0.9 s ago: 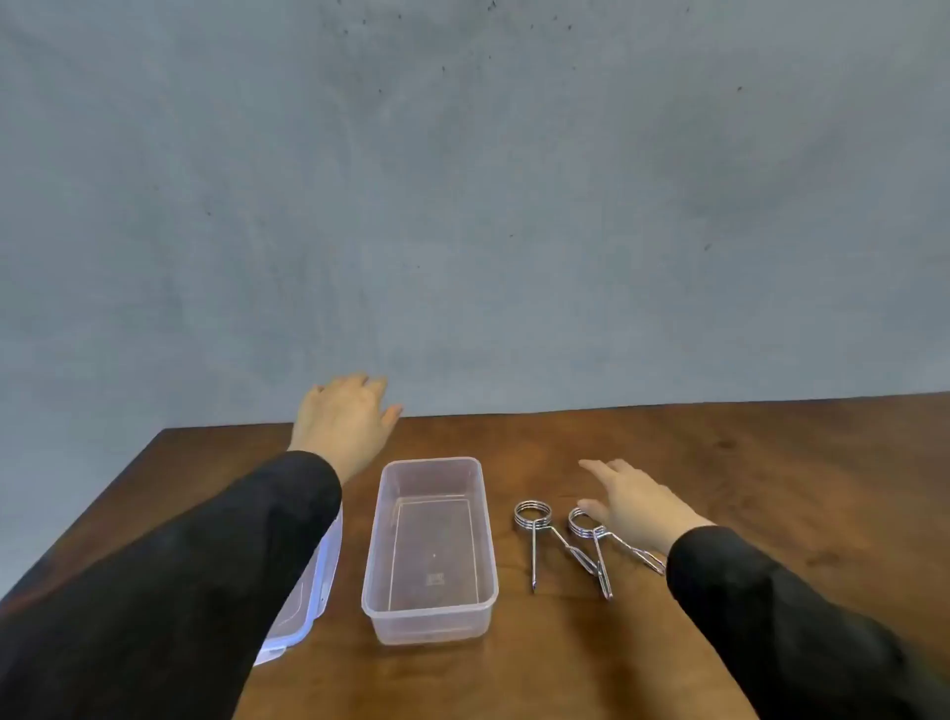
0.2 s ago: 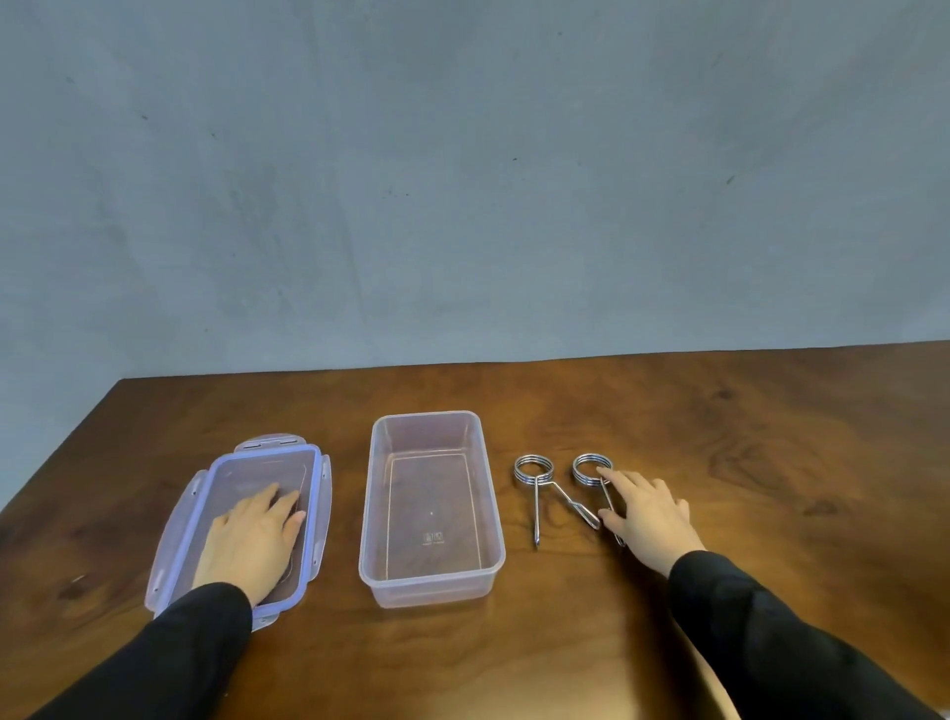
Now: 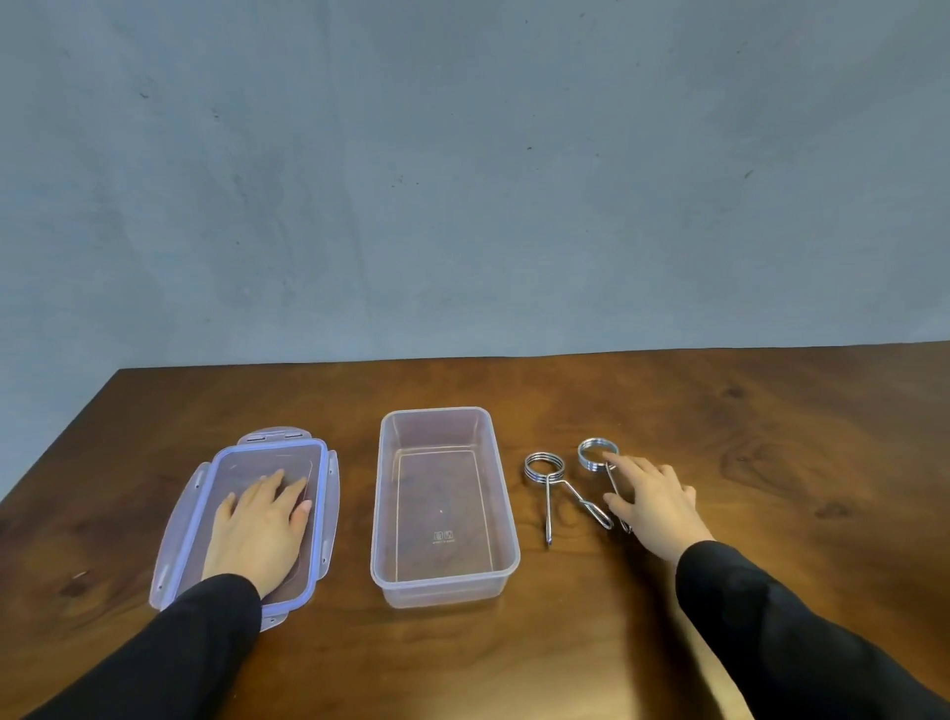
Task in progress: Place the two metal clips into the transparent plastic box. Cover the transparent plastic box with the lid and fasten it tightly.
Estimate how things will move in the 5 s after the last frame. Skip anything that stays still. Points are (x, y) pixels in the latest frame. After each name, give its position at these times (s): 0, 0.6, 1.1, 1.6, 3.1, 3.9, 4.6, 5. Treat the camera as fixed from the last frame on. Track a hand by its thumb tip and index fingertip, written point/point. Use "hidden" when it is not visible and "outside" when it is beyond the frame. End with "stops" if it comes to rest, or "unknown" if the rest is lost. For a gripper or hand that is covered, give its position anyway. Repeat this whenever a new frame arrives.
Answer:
metal spring clip: (613, 478) (431, 463) (428, 483) stops
metal spring clip: (560, 490) (560, 490) (560, 490) (560, 490) (423, 471) (431, 473) stops
clear plastic lid with blue rim: (249, 523) (249, 523) (249, 523) (249, 523) (249, 523) (257, 528) (274, 483) (410, 405)
left hand: (302, 503)/(297, 481) (302, 499)/(299, 472) (301, 498)/(299, 473) (302, 501)/(298, 478) (302, 497)/(299, 473) (312, 479)/(300, 478) (290, 424)/(284, 448) (331, 351)/(347, 366)
right hand: (607, 490)/(605, 452) (420, 470)/(416, 429) (415, 501)/(413, 457) (532, 472)/(559, 430) (415, 483)/(410, 443) (469, 447)/(477, 423) (493, 465)/(501, 441) (495, 404)/(475, 421)

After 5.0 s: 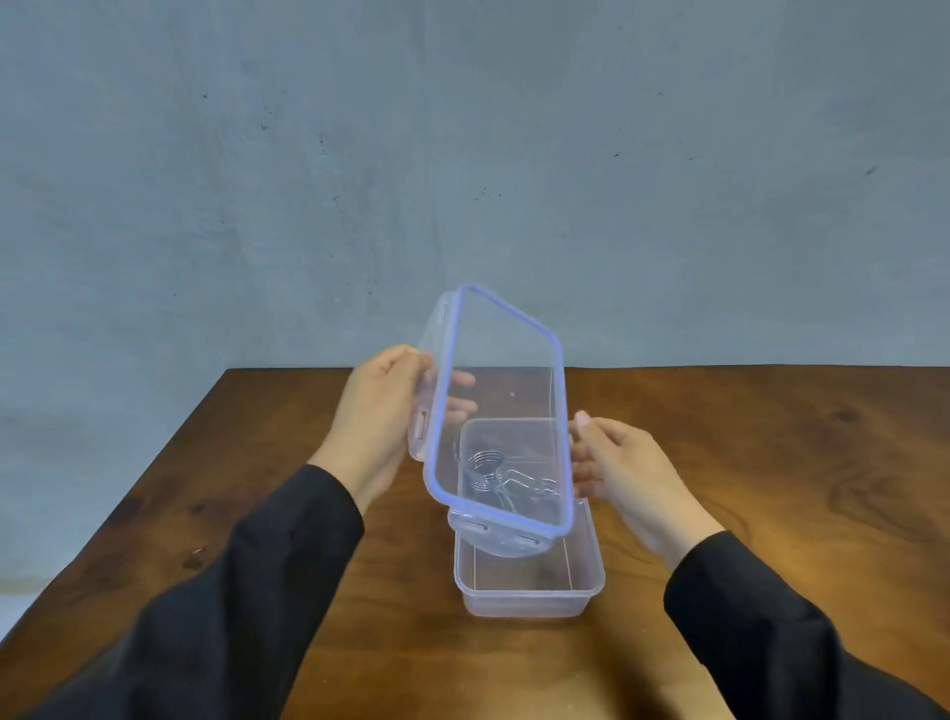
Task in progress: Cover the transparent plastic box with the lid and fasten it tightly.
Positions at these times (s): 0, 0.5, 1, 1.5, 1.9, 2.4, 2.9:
clear plastic lid with blue rim: (496, 416) (524, 492) (524, 502) stops
left hand: (423, 361)/(438, 376) (452, 460)/(436, 494) (449, 473)/(446, 509) (474, 499)/(455, 466) (475, 497)/(488, 477) (512, 526)/(499, 467) (543, 616)/(528, 535)
right hand: (579, 419)/(557, 435) (597, 479)/(599, 488) (598, 488)/(594, 495) (576, 499)/(566, 489) (585, 498)/(558, 495) (592, 445)/(604, 419) (500, 429)/(510, 410)

